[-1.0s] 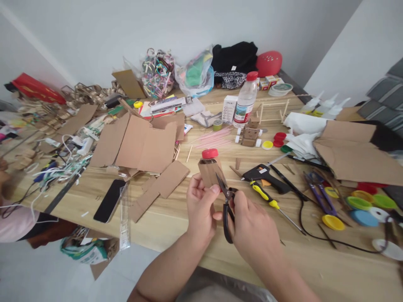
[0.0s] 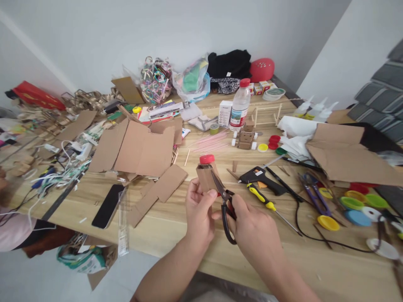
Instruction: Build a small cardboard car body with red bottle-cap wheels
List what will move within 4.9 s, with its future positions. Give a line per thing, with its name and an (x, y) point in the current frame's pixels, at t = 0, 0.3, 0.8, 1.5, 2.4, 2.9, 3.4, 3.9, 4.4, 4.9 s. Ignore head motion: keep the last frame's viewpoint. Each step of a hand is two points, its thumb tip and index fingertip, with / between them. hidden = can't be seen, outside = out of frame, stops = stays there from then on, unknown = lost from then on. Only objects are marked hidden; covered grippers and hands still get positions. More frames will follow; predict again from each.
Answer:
black scissors: (226, 205) (226, 203) (229, 208) (245, 219) (250, 221) stops
left hand: (220, 187)/(206, 182) (221, 188)/(206, 183) (222, 188)/(206, 182) (202, 182)/(198, 177) (209, 183)/(202, 165) (204, 182)/(201, 166) (206, 184)/(206, 170) stops
right hand: (228, 205)/(227, 212) (227, 201)/(226, 209) (222, 207)/(224, 216) (249, 220)/(249, 225) (209, 177)/(204, 168) (215, 181)/(210, 162) (217, 183)/(208, 175) (214, 181)/(210, 173) (214, 182)/(208, 174) (213, 182)/(206, 175)

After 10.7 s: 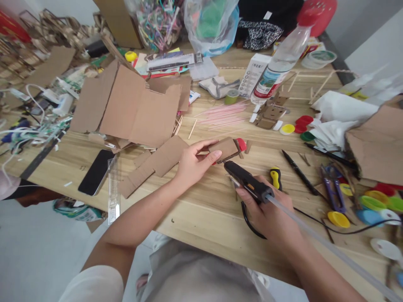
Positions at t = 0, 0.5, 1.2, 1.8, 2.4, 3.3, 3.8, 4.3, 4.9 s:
small cardboard car with red bottle-cap wheels: (226, 150) (226, 151) (227, 151) (227, 149) (234, 154) (234, 157) stops
black hot glue gun: (249, 182) (256, 181) (268, 181) (296, 169) (294, 163) (296, 168) (294, 170) (292, 170) (288, 171)
left hand: (225, 151)/(221, 142) (225, 152)/(220, 142) (227, 153)/(221, 143) (223, 150)/(219, 140) (230, 155)/(226, 144) (238, 161)/(234, 147) (236, 161)/(237, 146) stops
right hand: (236, 184)/(237, 188) (243, 183)/(245, 190) (248, 178)/(256, 195) (261, 170)/(262, 184) (237, 163)/(258, 159) (239, 163)/(250, 160) (237, 164)/(252, 161) (235, 166)/(251, 163) (233, 167)/(249, 166)

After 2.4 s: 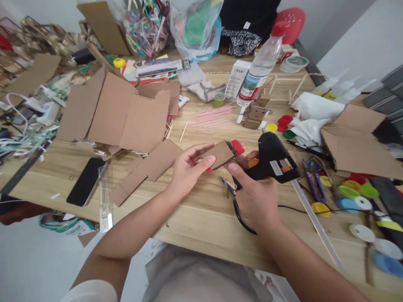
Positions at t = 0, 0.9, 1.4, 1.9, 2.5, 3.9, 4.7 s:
small cardboard car with red bottle-cap wheels: (222, 155) (222, 158) (222, 158) (221, 160) (222, 160) (228, 161) (227, 162)
black hot glue gun: (275, 160) (276, 165) (275, 166) (274, 167) (270, 168) stops
left hand: (217, 156)/(214, 146) (225, 161)/(221, 148) (223, 161)/(224, 147) (223, 162)/(224, 147) (221, 163)/(225, 148) (222, 167)/(234, 149) (224, 166)/(229, 150)
right hand: (224, 163)/(244, 158) (226, 163)/(237, 160) (224, 164)/(239, 161) (224, 166)/(239, 162) (221, 167)/(236, 165) (222, 168)/(234, 168) (222, 165)/(229, 161)

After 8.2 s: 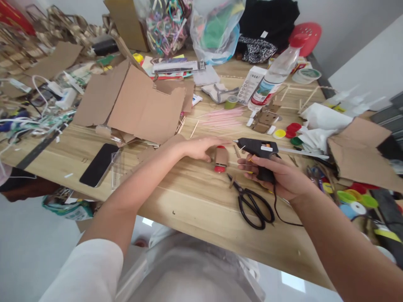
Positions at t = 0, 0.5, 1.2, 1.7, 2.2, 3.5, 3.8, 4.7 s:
small cardboard car with red bottle-cap wheels: (221, 158) (220, 156) (218, 146) (217, 147) (215, 140) (208, 129) (223, 149) (221, 148)
black hot glue gun: (261, 150) (260, 154) (256, 139) (273, 142) hidden (278, 161) stops
left hand: (208, 160)/(232, 146) (209, 158)/(214, 149) (209, 154)/(211, 138) (209, 153)/(212, 140) (208, 147)/(209, 134) (202, 138)/(202, 124) (214, 154)/(218, 142) (213, 151)/(216, 142)
right hand: (242, 158)/(245, 158) (237, 163)/(241, 161) (232, 150)/(241, 151) (250, 153)/(264, 155) unknown

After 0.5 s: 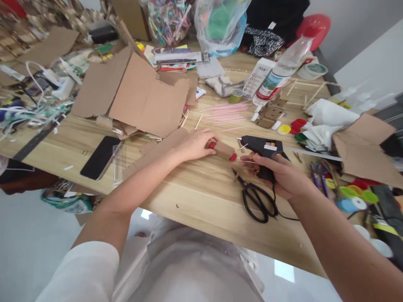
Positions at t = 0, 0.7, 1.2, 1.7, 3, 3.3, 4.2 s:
small cardboard car with red bottle-cap wheels: (224, 150) (221, 141) (221, 141) (219, 134) (213, 122) (227, 144) (225, 143)
black hot glue gun: (264, 149) (262, 134) (278, 137) hidden (284, 156) stops
left hand: (213, 152)/(217, 143) (212, 149)/(215, 132) (212, 148)/(215, 134) (212, 142)/(213, 128) (206, 131)/(206, 118) (217, 149)/(222, 136) (217, 146)/(220, 136)
right hand: (243, 157)/(246, 155) (237, 144)/(246, 145) (256, 147)/(270, 150) unknown

